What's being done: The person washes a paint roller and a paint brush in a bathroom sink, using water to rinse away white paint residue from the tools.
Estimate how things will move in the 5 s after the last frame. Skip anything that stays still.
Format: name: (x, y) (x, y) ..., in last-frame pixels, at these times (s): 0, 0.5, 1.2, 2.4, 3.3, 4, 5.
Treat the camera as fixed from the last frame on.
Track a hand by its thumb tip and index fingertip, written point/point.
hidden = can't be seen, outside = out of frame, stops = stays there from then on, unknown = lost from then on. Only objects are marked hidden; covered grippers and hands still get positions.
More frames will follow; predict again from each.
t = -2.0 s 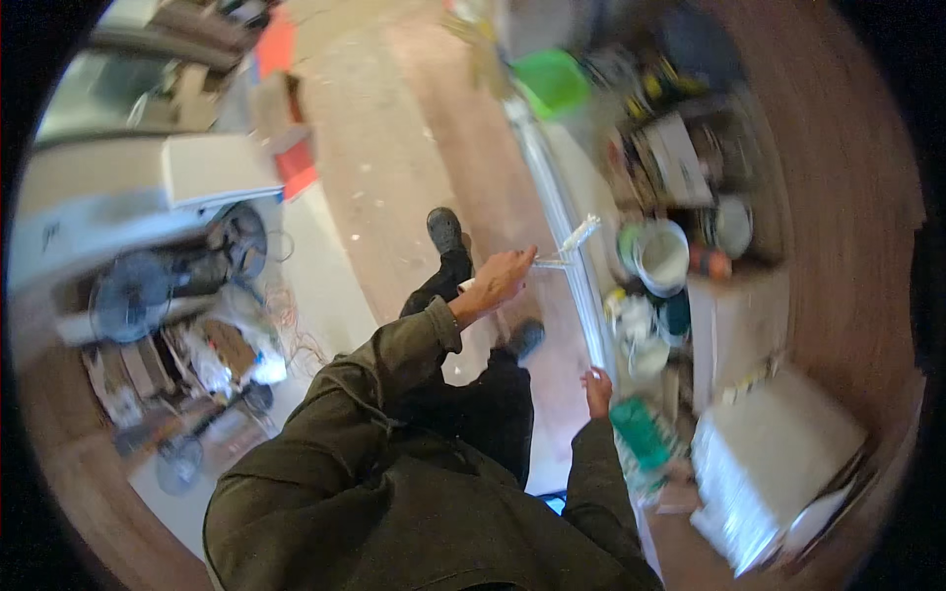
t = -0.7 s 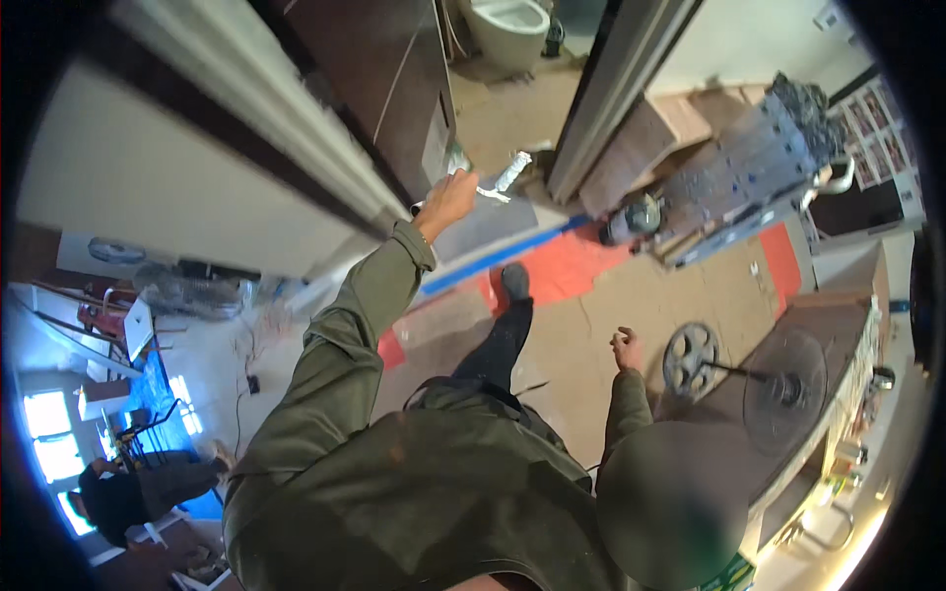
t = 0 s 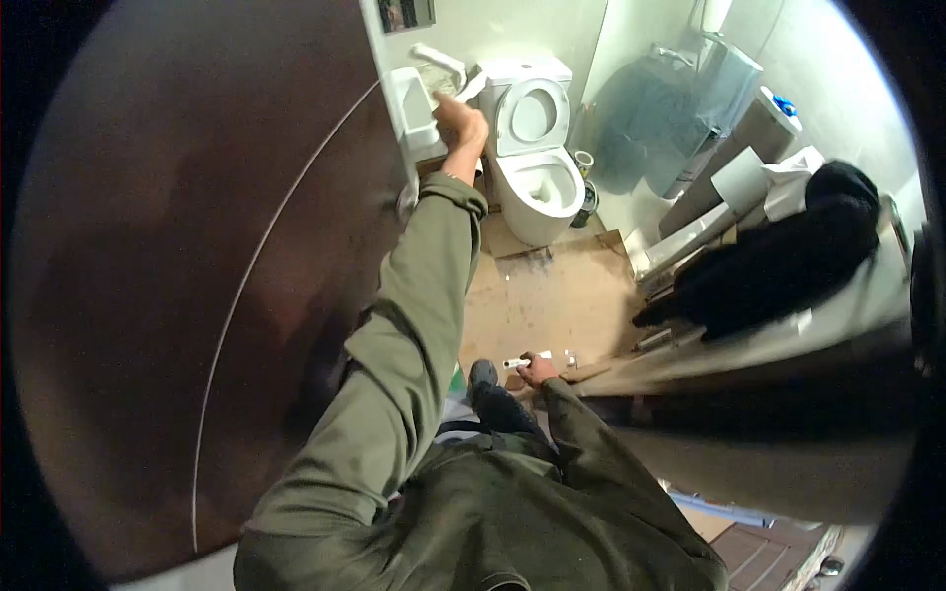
small paint roller with wire frame: (452, 80) (391, 108) (355, 122) (359, 132) (342, 129) stops
small flat paint brush: (467, 92) (408, 110) (361, 129) (360, 141) (361, 127) stops
left hand: (460, 99)/(445, 103) (403, 122)/(388, 126) (350, 129)/(344, 134) (363, 134)/(360, 142) (346, 133)/(348, 137) stops
right hand: (517, 368)/(523, 356) (565, 284)/(565, 282) (470, 102)/(466, 100) (363, 87)/(371, 91) (370, 126)/(367, 124) stops

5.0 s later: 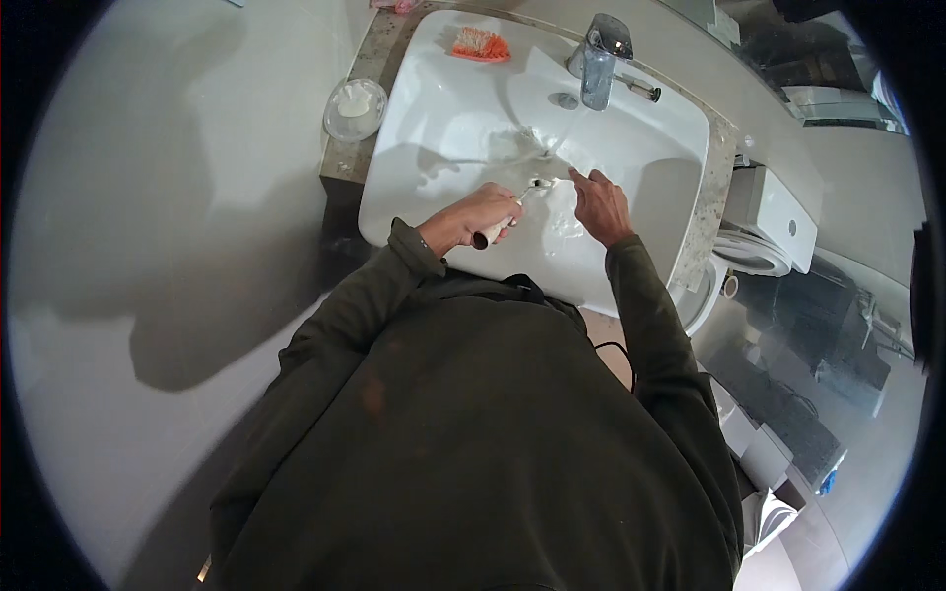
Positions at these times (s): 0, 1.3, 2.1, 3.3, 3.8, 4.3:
small paint roller with wire frame: (526, 192) (531, 178) (513, 186) stops
small flat paint brush: (566, 173) (566, 168) (553, 185) (571, 189) (561, 203) (574, 175)
left hand: (522, 212)/(516, 217) (507, 204)/(502, 210) (504, 196)/(494, 213) (492, 180)/(484, 191) (482, 176)/(480, 189) (484, 176)/(481, 188)
right hand: (581, 187)/(573, 171) (580, 193)/(563, 164) (570, 215)/(555, 184) (591, 218)/(573, 195) (583, 231)/(565, 206) (595, 214)/(580, 180)

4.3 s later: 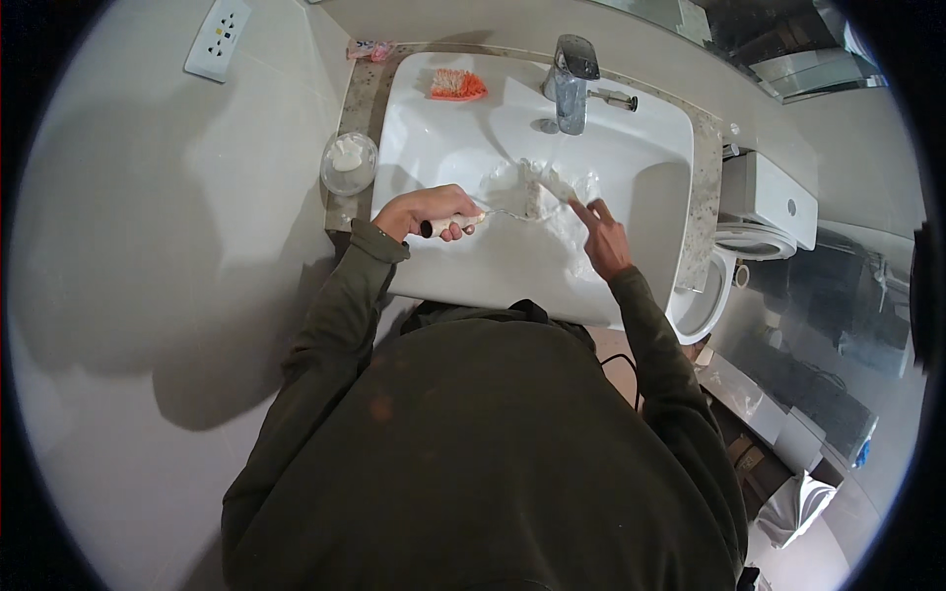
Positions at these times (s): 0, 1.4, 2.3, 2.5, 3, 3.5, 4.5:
small flat paint brush: (568, 197) (551, 219) (561, 196) (576, 198) (550, 185) (562, 194) (577, 195)
left hand: (480, 212)/(478, 224) (483, 210)/(478, 224) (492, 252)/(494, 223) stops
right hand: (594, 231)/(575, 201) (576, 245)/(555, 224) (574, 196)/(575, 195) (582, 197)/(583, 194) (569, 191)/(568, 187) (576, 194)/(575, 193) (586, 201)/(586, 197)

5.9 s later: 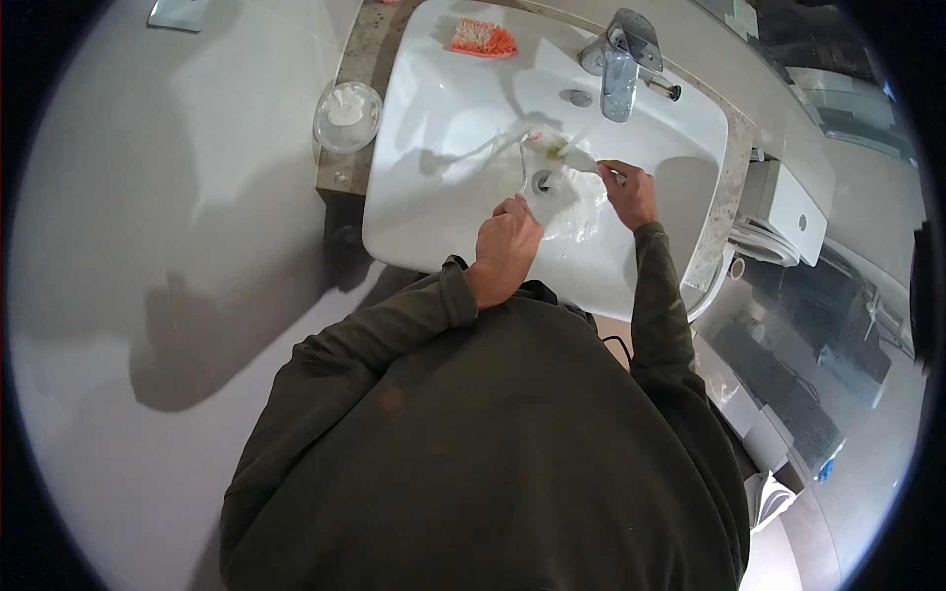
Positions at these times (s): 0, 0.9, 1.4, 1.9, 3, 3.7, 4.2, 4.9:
small paint roller with wire frame: (525, 170) (523, 172) (525, 174) (523, 171) (525, 173) (528, 162) (530, 190) (518, 204)
small flat paint brush: (587, 164) (592, 171) (571, 164) (583, 176) (572, 172) (611, 190) (596, 199) (574, 165)
left hand: (508, 237)/(518, 198) (506, 238)/(516, 198) (508, 237)/(518, 198) (507, 236)/(516, 197) (511, 230)/(514, 200) (519, 213)/(524, 196) (491, 196)/(489, 207) (491, 227)/(492, 232)
right hand: (600, 165)/(601, 161) (603, 184)/(601, 173) (593, 191)/(580, 171) (595, 202)/(585, 184) (586, 201)/(572, 173) (623, 218)/(613, 196) (608, 225)/(608, 207) (585, 183)/(580, 169)

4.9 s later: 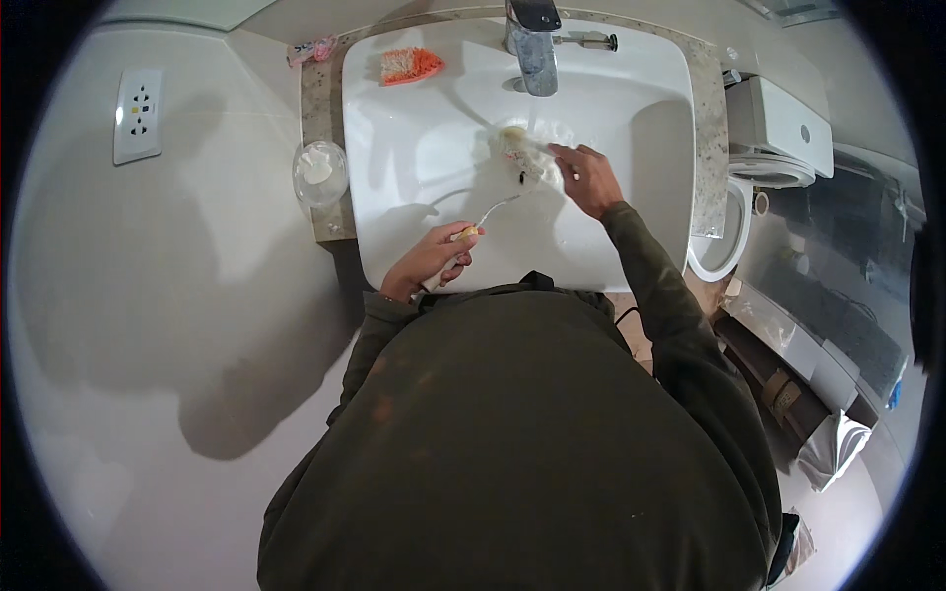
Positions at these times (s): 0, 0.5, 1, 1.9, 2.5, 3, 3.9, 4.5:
small flat paint brush: (545, 151) (537, 152) (551, 158) (548, 149) (574, 156) (580, 163) (588, 162) (579, 156)
right hand: (561, 165)/(553, 152) (558, 162)/(547, 153) (570, 167)/(560, 155) (567, 152)/(560, 143) (584, 164)/(575, 153) (592, 169)/(584, 162) (595, 175)/(587, 168) (593, 168)/(582, 156)

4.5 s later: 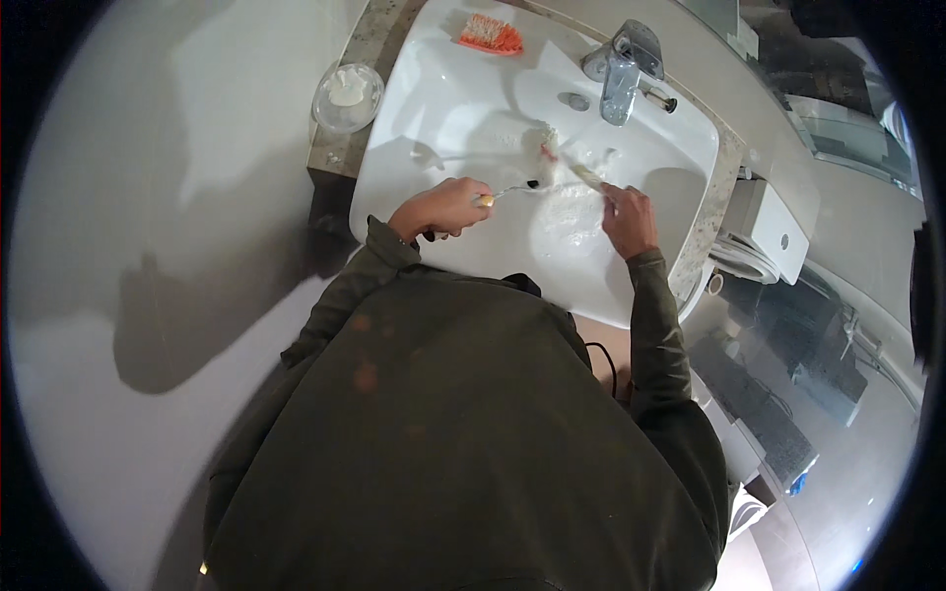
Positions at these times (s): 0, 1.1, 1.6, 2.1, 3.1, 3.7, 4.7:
small flat paint brush: (596, 183) (583, 172) (580, 166) (569, 164) (576, 159) (565, 162) (623, 213)
right hand: (604, 198)/(597, 184) (597, 184)/(590, 174) (597, 179)/(589, 168) (596, 174)/(588, 165) (592, 171)/(581, 161) (586, 169)/(575, 160) (625, 247)/(630, 227)

